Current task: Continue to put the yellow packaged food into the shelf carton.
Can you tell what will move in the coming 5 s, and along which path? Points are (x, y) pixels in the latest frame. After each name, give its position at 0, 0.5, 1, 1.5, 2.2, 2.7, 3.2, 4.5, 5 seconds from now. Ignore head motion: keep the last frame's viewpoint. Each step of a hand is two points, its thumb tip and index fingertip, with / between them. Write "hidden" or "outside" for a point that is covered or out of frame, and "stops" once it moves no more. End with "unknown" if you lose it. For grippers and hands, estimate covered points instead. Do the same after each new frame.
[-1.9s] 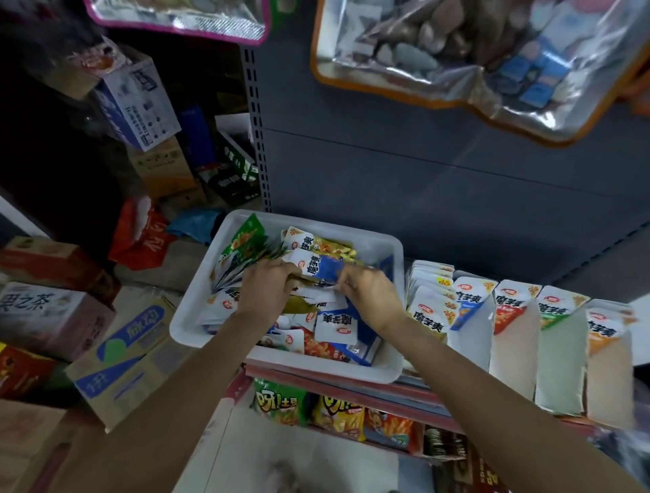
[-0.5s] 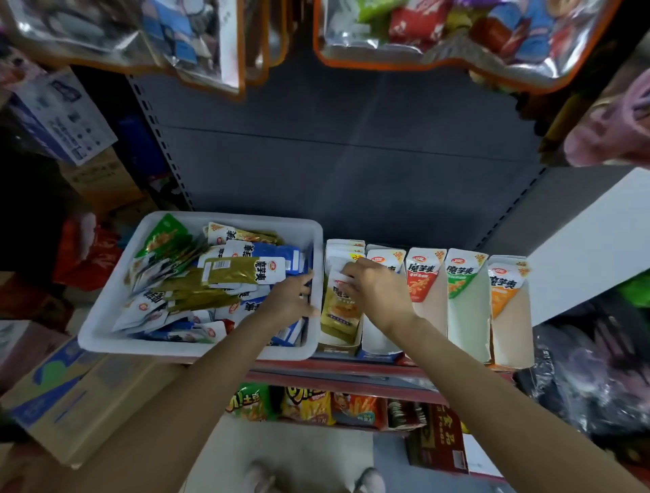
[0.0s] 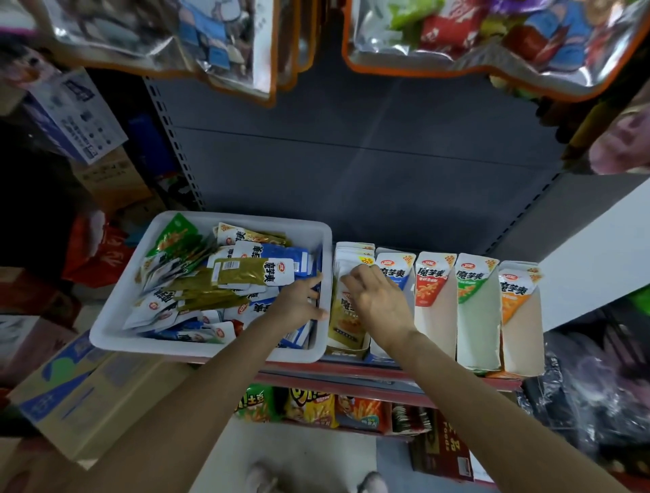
yellow snack packet: (252, 271) (243, 272) (244, 273) (336, 274) (357, 311) (367, 306) (349, 326) (344, 316) (344, 316)
yellow snack packet: hidden hidden hidden (213, 279) (213, 279) (213, 279) (213, 279) (226, 294) (295, 270)
left hand: (326, 315)/(320, 271) (230, 286)/(231, 259) (217, 271)/(223, 258) (306, 288)/(305, 279) (325, 325)/(319, 280) (320, 323)/(317, 282) (322, 322)/(319, 281) (220, 307)/(221, 283) (282, 261)/(284, 262)
right hand: (369, 322)/(351, 292) (282, 286)/(272, 253) (272, 271)/(275, 275) (349, 236)/(355, 249) (366, 259)/(371, 263) (373, 261)/(375, 262) (349, 298)/(342, 292) (238, 306)/(233, 304) (312, 259)/(317, 269)

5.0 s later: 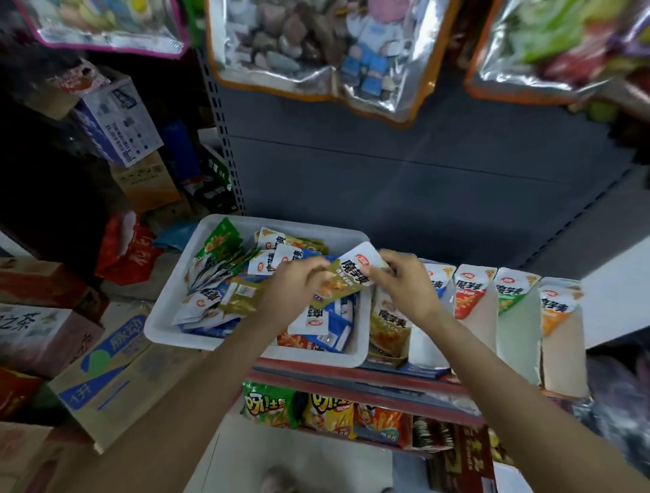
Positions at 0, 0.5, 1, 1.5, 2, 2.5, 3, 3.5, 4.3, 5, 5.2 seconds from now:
yellow snack packet: (345, 275) (404, 318) (391, 330) (392, 324) (392, 324) (392, 324) hidden hidden hidden hidden hidden
yellow snack packet: (244, 297) (244, 297) (244, 297) (278, 303) (281, 303) (360, 272) (396, 324) (388, 332) (396, 328) stops
yellow snack packet: hidden hidden hidden hidden hidden (262, 292) (262, 292) (262, 292) (273, 303) (395, 258) (439, 251)
left hand: (332, 267)/(332, 268) (369, 335)/(360, 285) (371, 332)/(362, 289) (259, 319)/(265, 282) (262, 297)/(274, 289) (351, 281)/(336, 267) (370, 324)/(357, 291) (369, 314)/(359, 289) (260, 310)/(259, 287) (374, 281)/(365, 263) (409, 305)/(392, 260)
right hand: (362, 266)/(369, 276) (423, 281)/(424, 282) (407, 313)/(388, 290) (293, 326)/(292, 284) (296, 304)/(298, 300) (387, 252)/(395, 268) (412, 289)/(420, 298) (404, 327)/(391, 307) (282, 308)/(287, 298) (412, 233)/(427, 247) (467, 227)/(479, 246)

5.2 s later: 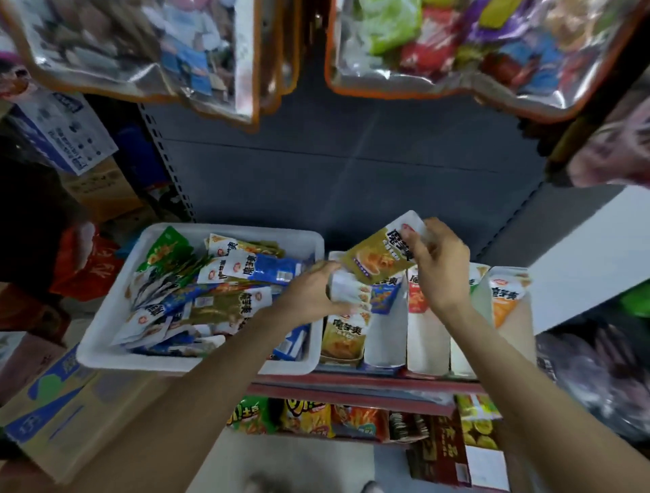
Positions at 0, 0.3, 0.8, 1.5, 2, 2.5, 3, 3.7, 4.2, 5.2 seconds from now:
yellow snack packet: (384, 249) (386, 244) (351, 273) hidden hidden hidden hidden hidden hidden hidden
yellow snack packet: (230, 305) (230, 305) (230, 305) (243, 304) (246, 292) (356, 243) (374, 239) (339, 267) hidden hidden
blue snack packet: (263, 267) (263, 267) (263, 267) (263, 267) (263, 267) (263, 267) (263, 267) (263, 267) (253, 267) (257, 302)
left hand: (358, 306)/(343, 261) (347, 312)/(343, 268) (337, 303)/(343, 277) (235, 312)/(234, 283) (208, 280)/(214, 283) (326, 271)/(316, 243) (339, 281)/(335, 270) (324, 292)/(331, 275) (211, 293)/(209, 268) (209, 277)/(215, 280)
right hand: (405, 224)/(414, 243) (404, 224)/(412, 237) (354, 262)/(353, 260) (267, 294)/(260, 281) (260, 280)/(260, 279) (370, 215)/(374, 224) (394, 215)/(403, 229) (345, 271)/(343, 277) (251, 280)/(255, 255) (269, 274)/(269, 285)

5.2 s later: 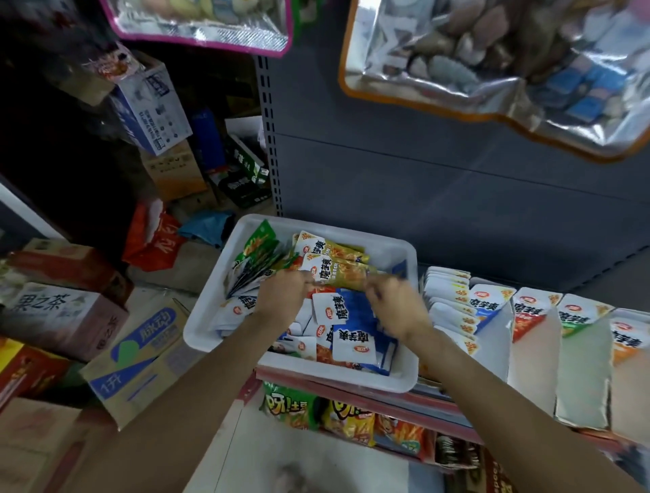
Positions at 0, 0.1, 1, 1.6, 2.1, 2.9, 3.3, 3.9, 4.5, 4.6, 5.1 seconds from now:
yellow snack packet: (338, 272) (340, 274) (521, 249) (457, 288) (441, 288) hidden hidden hidden hidden hidden hidden
yellow snack packet: hidden hidden (338, 272) (338, 272) (338, 272) (335, 277) (335, 265) (434, 254) (489, 259) (474, 271) (447, 282)
left hand: (307, 276)/(309, 280) (307, 274)/(311, 278) (409, 311)/(442, 287) (416, 316)/(434, 292) (371, 303)/(380, 285) (312, 273)/(305, 269) (299, 253)/(301, 244) (381, 246)/(378, 226) (438, 307)/(443, 295) (436, 310)/(442, 298) (428, 311)/(437, 287)
right hand: (369, 282)/(366, 293) (387, 263)/(378, 263) (527, 254)/(539, 239) (476, 283)/(469, 278) (443, 277)/(429, 267) (337, 295)/(338, 285) (355, 266)/(356, 239) (467, 247)/(467, 261) (527, 258)/(530, 269) (508, 268)/(510, 279) (474, 300)/(459, 299)

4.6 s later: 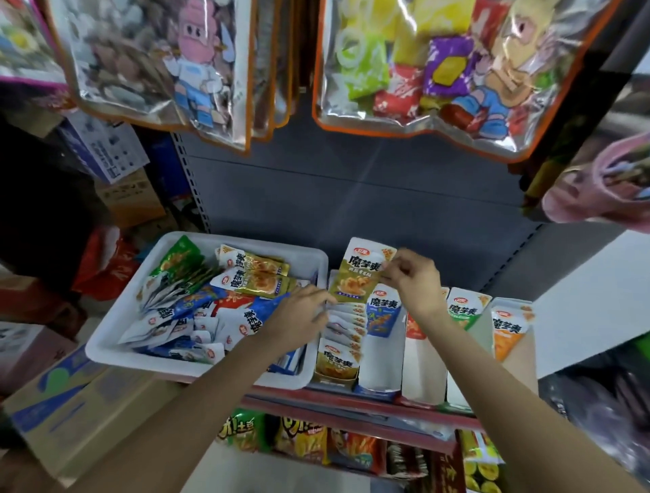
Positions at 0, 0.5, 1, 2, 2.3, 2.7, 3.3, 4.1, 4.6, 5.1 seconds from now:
yellow snack packet: (362, 270) (348, 283) hidden hidden hidden hidden hidden hidden hidden hidden
yellow snack packet: (247, 283) (247, 283) (242, 279) (233, 264) (282, 268) (373, 245) (355, 276) (342, 281) hidden hidden
left hand: (327, 307)/(336, 297) (322, 309)/(332, 287) (240, 297)/(249, 284) (225, 248)/(232, 241) (270, 235)/(270, 224) (317, 301)/(336, 276) (310, 303)/(335, 282) (313, 304)/(330, 286) (226, 290)/(225, 279) (236, 280)/(232, 283)
right hand: (386, 265)/(385, 274) (367, 298)/(357, 298) (280, 280)/(277, 272) (241, 246)/(244, 228) (299, 235)/(296, 242) (397, 225)/(392, 226) (369, 265)/(367, 272) (363, 287)/(357, 289) (257, 300)/(264, 284) (247, 320)/(268, 283)

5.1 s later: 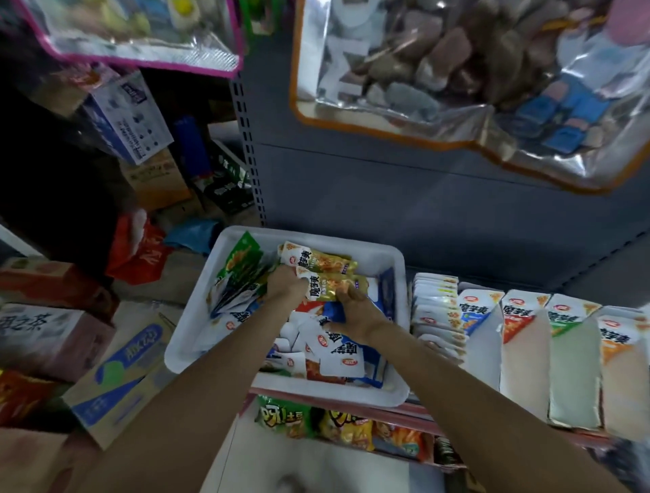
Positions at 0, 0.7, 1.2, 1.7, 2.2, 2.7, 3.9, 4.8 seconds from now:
yellow snack packet: (327, 287) (378, 274) (496, 250) (471, 267) (441, 295) hidden hidden hidden
yellow snack packet: (318, 260) (318, 260) (318, 260) (318, 260) (318, 260) (318, 260) (337, 269) (498, 238)
left hand: (306, 281)/(300, 284) (357, 244)/(358, 236) (400, 309)/(425, 285) (402, 320)/(430, 300) (403, 319)/(429, 295) (375, 311)/(388, 289) (326, 239)/(317, 229) (421, 294)/(426, 279)
right hand: (323, 325)/(337, 284) (389, 262)/(399, 277) (512, 251)/(512, 249) (486, 262)/(486, 256) (467, 288)/(450, 283) (438, 279)/(423, 273) (357, 263)/(348, 266) (517, 238)/(514, 233)

